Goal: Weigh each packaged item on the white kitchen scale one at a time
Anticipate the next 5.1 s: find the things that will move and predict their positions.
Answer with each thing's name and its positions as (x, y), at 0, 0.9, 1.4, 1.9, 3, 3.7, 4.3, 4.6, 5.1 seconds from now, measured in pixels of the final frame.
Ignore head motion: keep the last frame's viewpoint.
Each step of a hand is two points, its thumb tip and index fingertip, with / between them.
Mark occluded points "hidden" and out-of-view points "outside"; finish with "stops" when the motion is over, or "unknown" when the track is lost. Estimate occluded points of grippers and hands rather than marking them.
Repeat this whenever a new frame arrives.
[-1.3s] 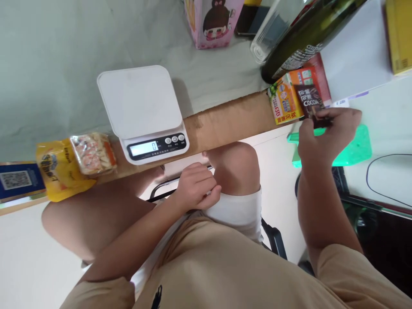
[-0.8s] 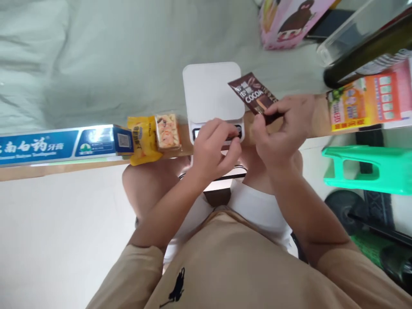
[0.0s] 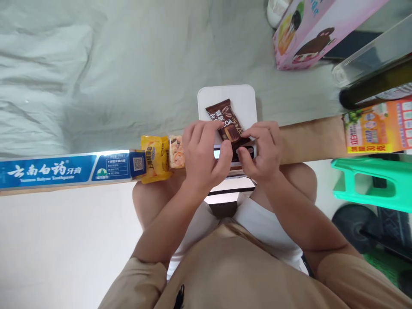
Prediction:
brown cocoa snack packet: (227, 123) (228, 122) (228, 122) (231, 115) (115, 140) (122, 138) stops
orange box: (380, 127) (380, 127) (380, 127) (380, 127) (380, 127) (380, 127) (380, 127) (380, 127) (398, 120)
left hand: (228, 141)/(228, 128) (214, 199)/(215, 179) (240, 216)/(232, 203) (230, 226)/(218, 209) (258, 219)/(251, 212) (240, 210)/(238, 209) (318, 196)/(316, 199) (388, 158)/(374, 140) (395, 146)/(379, 128)
right hand: (240, 146)/(240, 137) (267, 133)/(259, 127) (237, 131)/(240, 122) (221, 131)/(229, 108) (107, 139)/(104, 133) (237, 121)/(248, 111) (388, 166)/(398, 161) (387, 160)/(406, 153) (392, 164)/outside

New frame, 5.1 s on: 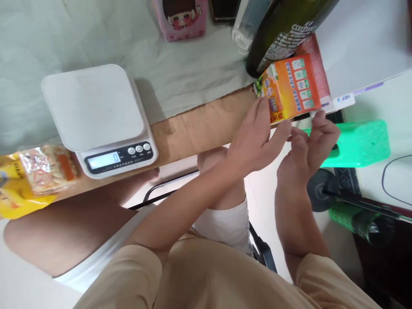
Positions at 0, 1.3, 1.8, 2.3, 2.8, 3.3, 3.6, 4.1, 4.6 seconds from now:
orange box: (288, 89) (262, 129) (171, 121) (39, 109) (44, 110) (44, 110) (44, 110) (53, 108) outside
left hand: (286, 119)/(277, 101) (282, 193)/(251, 130) unknown
right hand: (293, 138)/(311, 125) (262, 170)/(275, 136) unknown

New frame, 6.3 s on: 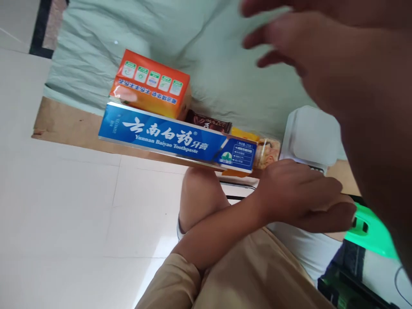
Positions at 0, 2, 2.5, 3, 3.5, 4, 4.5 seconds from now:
yellow cream puff box: hidden hidden (358, 119) (348, 127) stops

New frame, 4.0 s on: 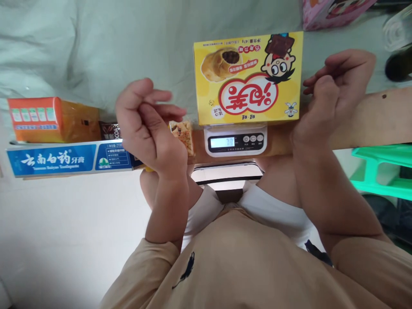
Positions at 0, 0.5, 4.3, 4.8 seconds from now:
left hand: (147, 100)/(153, 92) (161, 101)/(177, 101) unknown

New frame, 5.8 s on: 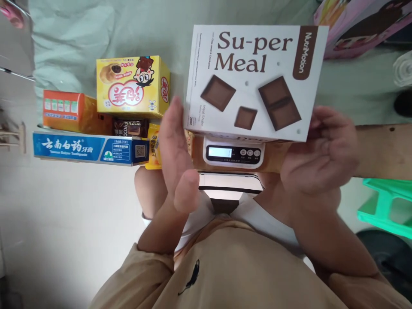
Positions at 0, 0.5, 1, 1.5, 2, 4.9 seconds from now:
white Super Meal box: (254, 83) (253, 82) (253, 82) (253, 82) (262, 82) (89, 56)
right hand: (332, 136)/(316, 112) (348, 130)/(327, 113) (334, 126)/(321, 110) (323, 126)/(315, 112) (311, 129)/(303, 121) (264, 204)/(264, 178)

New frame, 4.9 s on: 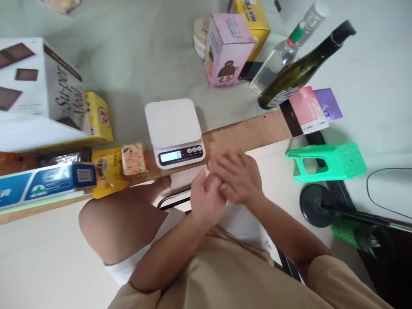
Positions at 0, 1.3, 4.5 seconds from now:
pink and white box: (308, 109) (332, 126) (181, 119)
right hand: (216, 186)/(205, 164) (328, 158)/(335, 168) (225, 101)/(215, 100)

